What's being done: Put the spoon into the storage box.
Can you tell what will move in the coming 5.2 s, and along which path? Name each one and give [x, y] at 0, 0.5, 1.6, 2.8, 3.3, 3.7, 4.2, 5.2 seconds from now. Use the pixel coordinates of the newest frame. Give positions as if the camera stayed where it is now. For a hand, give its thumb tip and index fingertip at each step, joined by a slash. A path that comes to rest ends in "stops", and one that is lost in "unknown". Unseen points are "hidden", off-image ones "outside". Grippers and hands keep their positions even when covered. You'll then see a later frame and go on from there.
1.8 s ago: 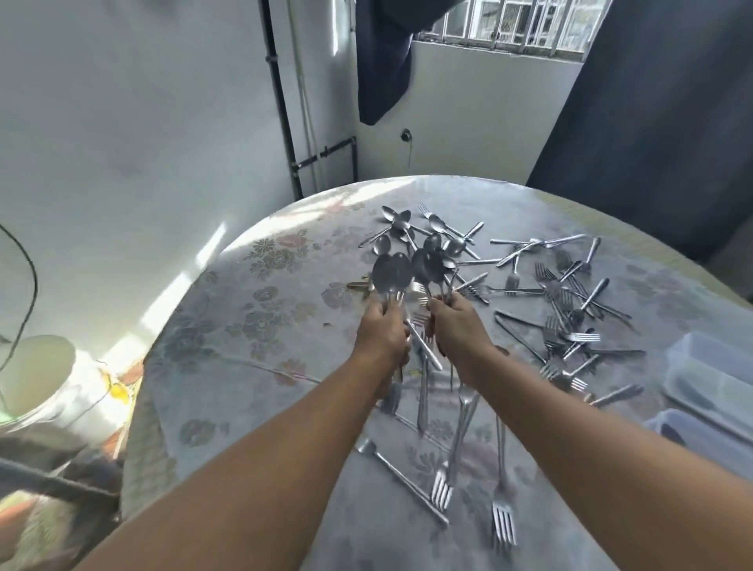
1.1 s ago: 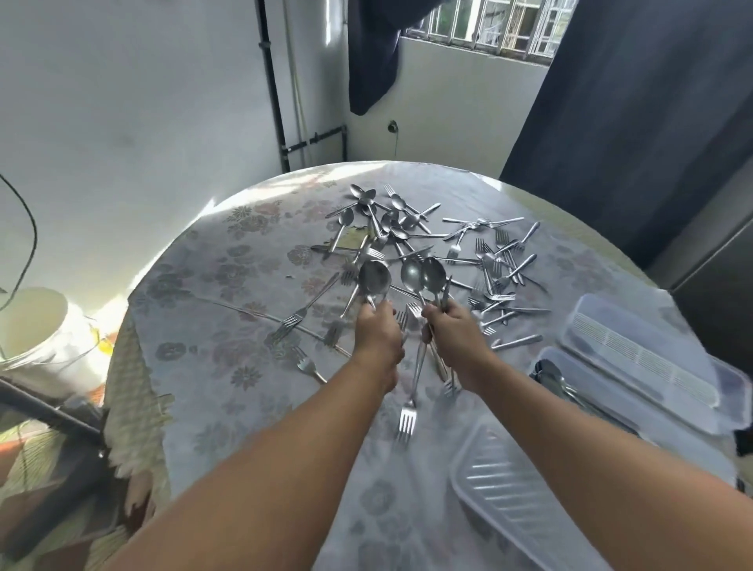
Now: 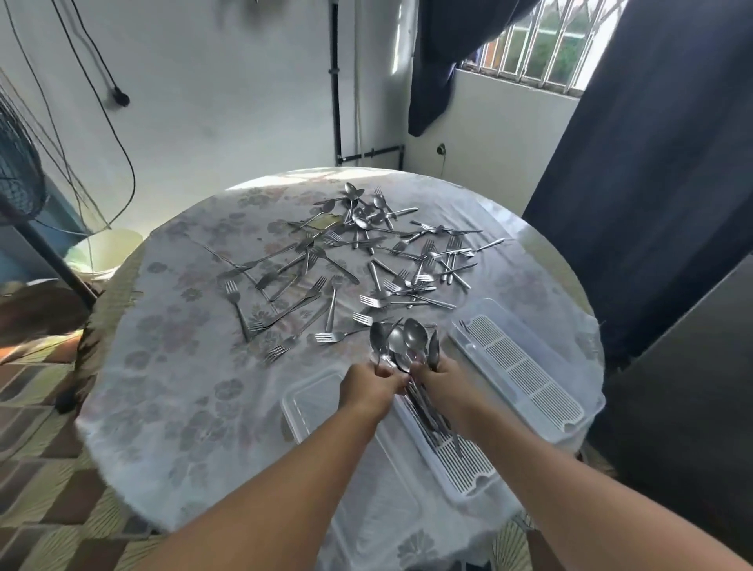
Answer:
bunch of metal spoons: [384, 351] [399, 365] [376, 358] [388, 354] [407, 347] [403, 339] [420, 365] hidden
bunch of metal spoons: [419, 351] [423, 360] [411, 359] [411, 369] hidden hidden hidden hidden
left hand: [410, 375]/[400, 381] [425, 383]/[414, 397] [396, 376]/[390, 380] [407, 373]/[402, 377] [425, 367]/[422, 375] [404, 351]/[412, 369] [427, 379]/[415, 386] [454, 388]/[426, 365]
right hand: [410, 364]/[404, 372] [425, 380]/[420, 392] [426, 386]/[416, 347] [427, 389]/[422, 380] [408, 355]/[403, 366] [414, 372]/[422, 377] [420, 355]/[412, 348] [435, 368]/[425, 350]

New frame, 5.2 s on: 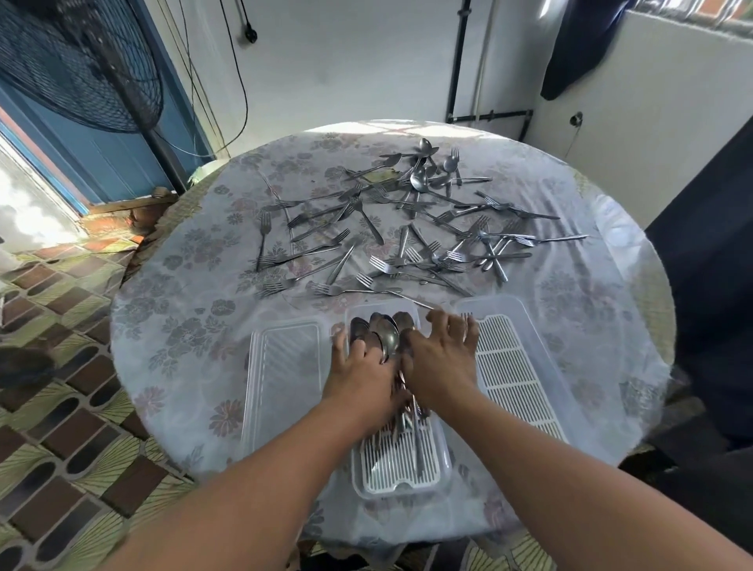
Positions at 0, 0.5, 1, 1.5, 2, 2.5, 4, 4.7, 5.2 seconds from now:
left hand: [413, 380]/[398, 347] [402, 372]/[393, 345] [405, 360]/[396, 326] [390, 358]/[386, 333] [382, 336]/[375, 331] [418, 276]/[416, 278] [485, 156]/[480, 159] [450, 193]/[448, 195] [439, 192]/[427, 184]
right hand: [406, 353]/[407, 331] [406, 330]/[406, 327] [397, 336]/[404, 332] [390, 351]/[395, 320] [389, 345]/[395, 323] [441, 284]/[443, 278] [505, 165]/[501, 166] [470, 184]/[458, 177] [468, 168]/[464, 174]

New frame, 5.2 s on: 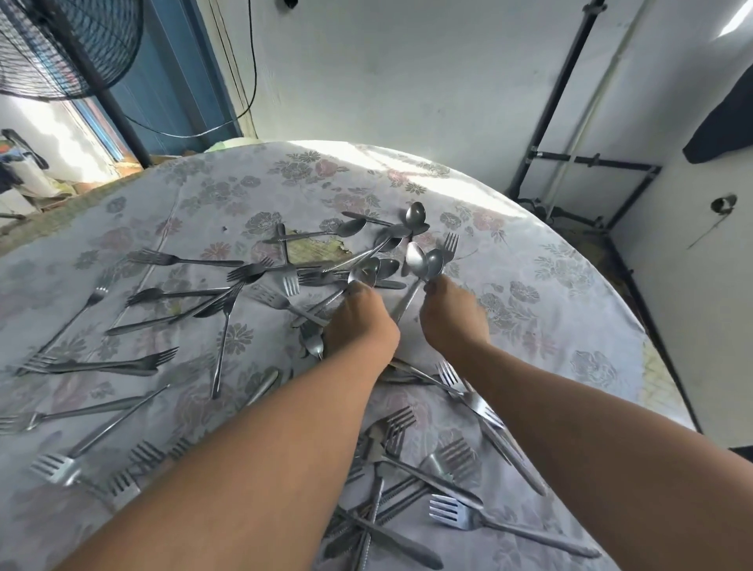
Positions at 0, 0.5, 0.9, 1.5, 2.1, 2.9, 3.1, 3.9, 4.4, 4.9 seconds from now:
bunch of metal spoons: [364, 278] [363, 281] [360, 288] [362, 275] [363, 284] [347, 321] [328, 328] [186, 453] outside outside
bunch of metal spoons: [424, 268] [415, 273] [390, 278] [396, 277] [392, 278] [405, 290] [388, 304] [285, 425] outside outside
left hand: [366, 320]/[355, 298] [353, 293]/[337, 292] [344, 309]/[333, 302] [350, 280]/[334, 276] [342, 306]/[330, 292] [339, 319]/[349, 316] [325, 341]/[335, 343] [191, 487]/[214, 494] outside outside
right hand: [435, 291]/[431, 295] [411, 311]/[412, 316] [393, 303]/[402, 311] [392, 304]/[387, 321] [392, 303]/[393, 313] [406, 306]/[400, 315] [385, 324]/[379, 330] [275, 472]/[269, 468] outside outside

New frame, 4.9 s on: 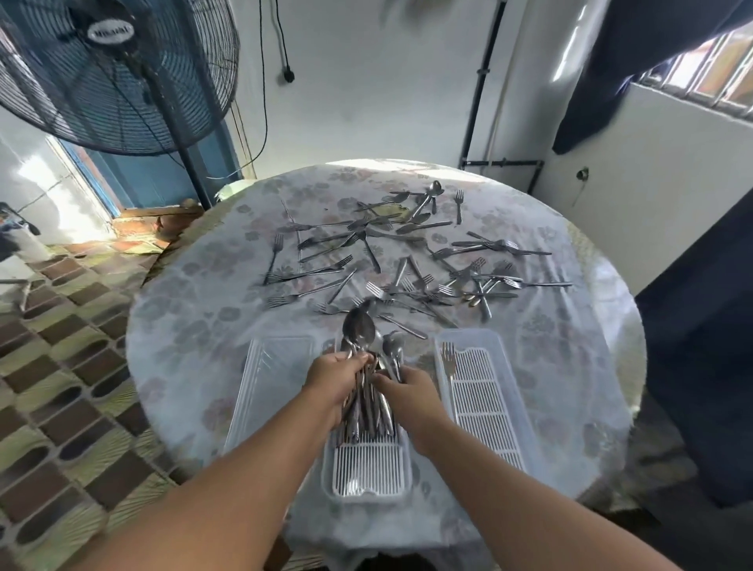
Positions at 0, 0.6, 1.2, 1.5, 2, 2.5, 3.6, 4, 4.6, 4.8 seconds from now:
bunch of metal spoons: [358, 339] [355, 358] [358, 373] hidden hidden hidden hidden hidden hidden hidden
left hand: [366, 357]/[366, 360] [349, 364]/[347, 372] [356, 376]/[346, 379] [345, 407]/[338, 370] [350, 387]/[349, 374] [364, 374]/[354, 351] [416, 281]/[416, 288] [485, 230]/[486, 236] [488, 209]/[489, 215] [474, 201]/[475, 206]
right hand: [371, 373]/[371, 384] [370, 377]/[377, 384] [374, 404]/[393, 365] [362, 397]/[385, 360] [363, 386]/[375, 343] [370, 377]/[377, 335] [429, 280]/[427, 278] [504, 234]/[503, 242] [506, 207]/[504, 215] [493, 203]/[492, 207]

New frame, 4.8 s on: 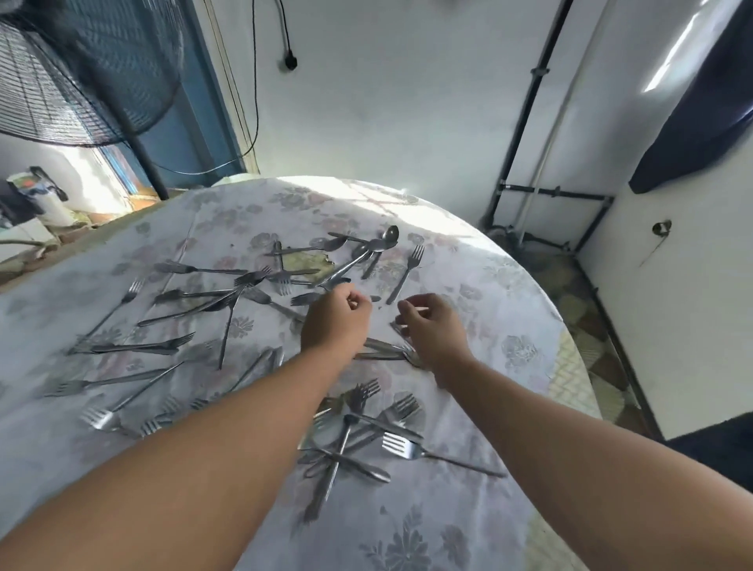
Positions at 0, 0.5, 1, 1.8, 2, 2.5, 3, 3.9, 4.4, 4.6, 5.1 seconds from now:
bunch of metal spoons: hidden hidden [343, 279] [341, 251] [325, 231] [350, 264] [342, 263] [332, 261] [341, 251] [320, 239] [314, 245]
bunch of metal spoons: hidden [385, 240] [384, 241] [374, 243] [366, 243] [369, 246] [360, 248] [357, 250] [350, 252] [358, 245] [359, 248]
left hand: [363, 297]/[365, 304] [338, 275]/[349, 274] [330, 282]/[329, 278] [335, 251]/[330, 255] [323, 235]/[316, 237] [329, 272]/[328, 275] [345, 273]/[337, 277] [332, 270]/[319, 269] [339, 266]/[338, 269] [314, 246]/[315, 252] [295, 258]/[300, 257]
right hand: [401, 302]/[402, 307] [378, 267]/[377, 265] [367, 269]/[374, 269] [376, 261]/[391, 258] [377, 264]/[387, 259] [368, 266]/[375, 272] [356, 278]/[357, 277] [355, 271]/[356, 271] [349, 270]/[352, 273] [353, 269]/[354, 269] [358, 263]/[350, 273]

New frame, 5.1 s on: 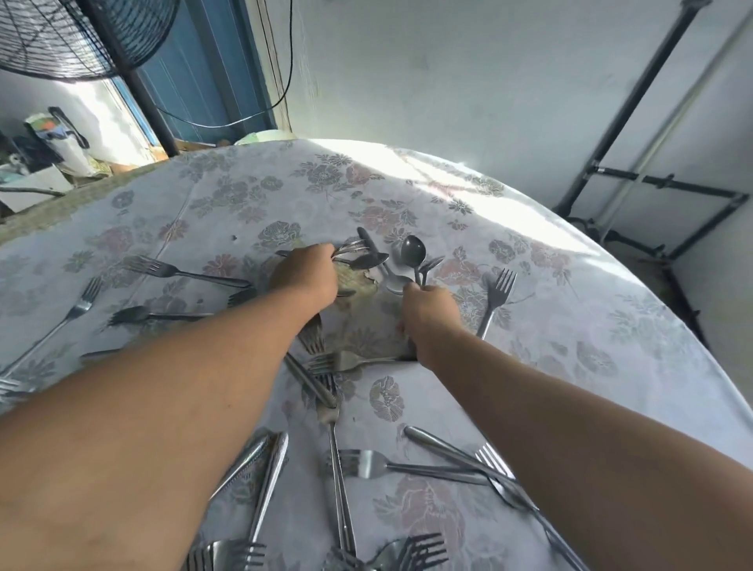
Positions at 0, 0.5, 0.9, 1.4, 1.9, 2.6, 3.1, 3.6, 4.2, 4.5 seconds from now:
bunch of metal spoons: [351, 251] [355, 229] [306, 257] [308, 430] outside outside outside outside hidden hidden
bunch of metal spoons: [419, 265] [418, 258] [416, 277] [406, 349] outside outside outside outside hidden hidden
left hand: [320, 269]/[328, 268] [337, 242]/[331, 244] [294, 277]/[302, 288] [320, 462]/[282, 454] outside outside outside outside outside outside
right hand: [415, 290]/[401, 301] [417, 277]/[406, 293] [422, 317]/[412, 341] [402, 410]/[403, 452] outside outside outside outside outside outside

